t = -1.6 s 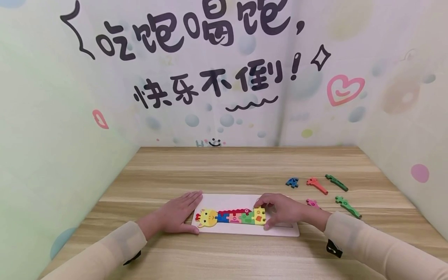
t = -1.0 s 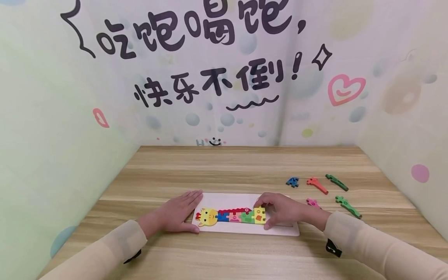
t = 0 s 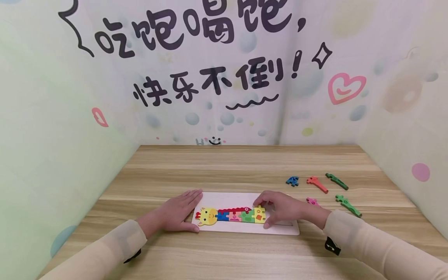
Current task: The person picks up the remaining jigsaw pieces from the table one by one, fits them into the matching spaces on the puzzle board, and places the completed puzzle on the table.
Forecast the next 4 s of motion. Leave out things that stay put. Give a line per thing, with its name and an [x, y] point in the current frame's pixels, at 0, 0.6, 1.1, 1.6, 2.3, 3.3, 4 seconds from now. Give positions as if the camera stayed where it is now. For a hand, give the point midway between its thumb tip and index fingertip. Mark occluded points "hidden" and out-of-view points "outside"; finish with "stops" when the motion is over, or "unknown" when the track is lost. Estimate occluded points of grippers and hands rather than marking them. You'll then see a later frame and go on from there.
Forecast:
right hand: [257, 215] [259, 207] [265, 195] [276, 182] [291, 174] [291, 179] [289, 182]

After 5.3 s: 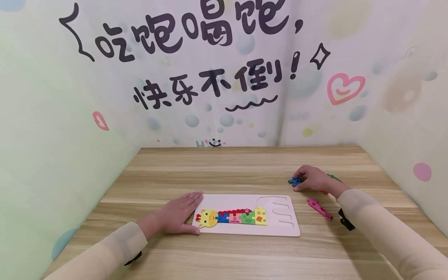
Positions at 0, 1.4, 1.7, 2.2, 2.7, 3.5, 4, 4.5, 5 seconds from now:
small blue jigsaw piece: [295, 182] [289, 178] [285, 179] [280, 183] [275, 186] [267, 194] [264, 199] stops
right hand: [292, 183] [287, 180] [284, 180] [279, 183] [273, 186] [266, 194] [262, 198] [261, 200] [259, 202]

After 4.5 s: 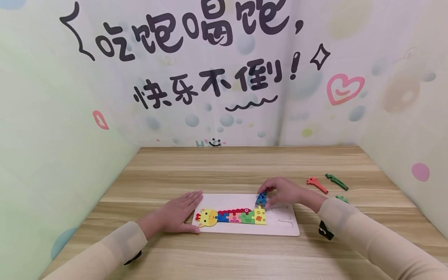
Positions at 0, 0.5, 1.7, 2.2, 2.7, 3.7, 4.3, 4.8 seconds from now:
right hand: [260, 200] [259, 201] [258, 204] [258, 202] [261, 196] [285, 190] [302, 191] [313, 196]

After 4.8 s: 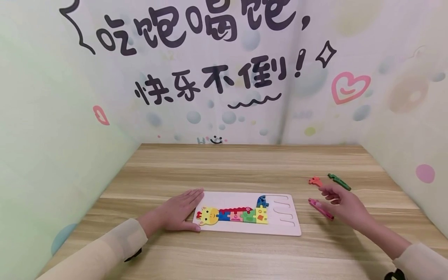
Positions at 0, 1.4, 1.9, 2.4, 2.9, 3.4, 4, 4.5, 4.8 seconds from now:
pink leg jigsaw piece: [321, 208] [321, 208] [320, 209] [321, 208] [321, 209] [321, 209] [320, 206] [314, 204] [310, 205]
right hand: [316, 196] [324, 215] [324, 216] [325, 216] [326, 216] [327, 215] [326, 213] [318, 209] [315, 209]

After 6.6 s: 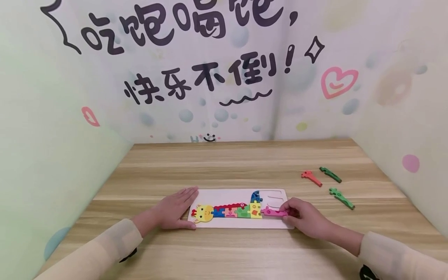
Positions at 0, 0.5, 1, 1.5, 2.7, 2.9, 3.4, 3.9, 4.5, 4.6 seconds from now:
right hand: [281, 214] [279, 215] [279, 216] [279, 216] [279, 214] [281, 211] [289, 203] [307, 196] [330, 191] [335, 191]

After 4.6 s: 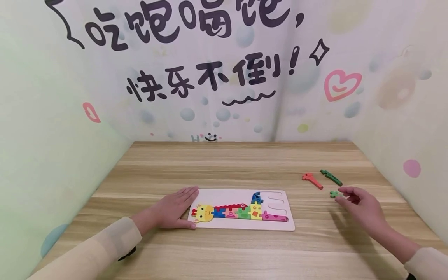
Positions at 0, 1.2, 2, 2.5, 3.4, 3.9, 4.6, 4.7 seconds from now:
light green leg jigsaw piece: [337, 194] [337, 194] [343, 202] [343, 202] [343, 199] [338, 194] [327, 192] [326, 192]
right hand: [336, 194] [347, 201] [344, 204] [344, 205] [345, 202] [340, 197] [329, 196] [327, 196]

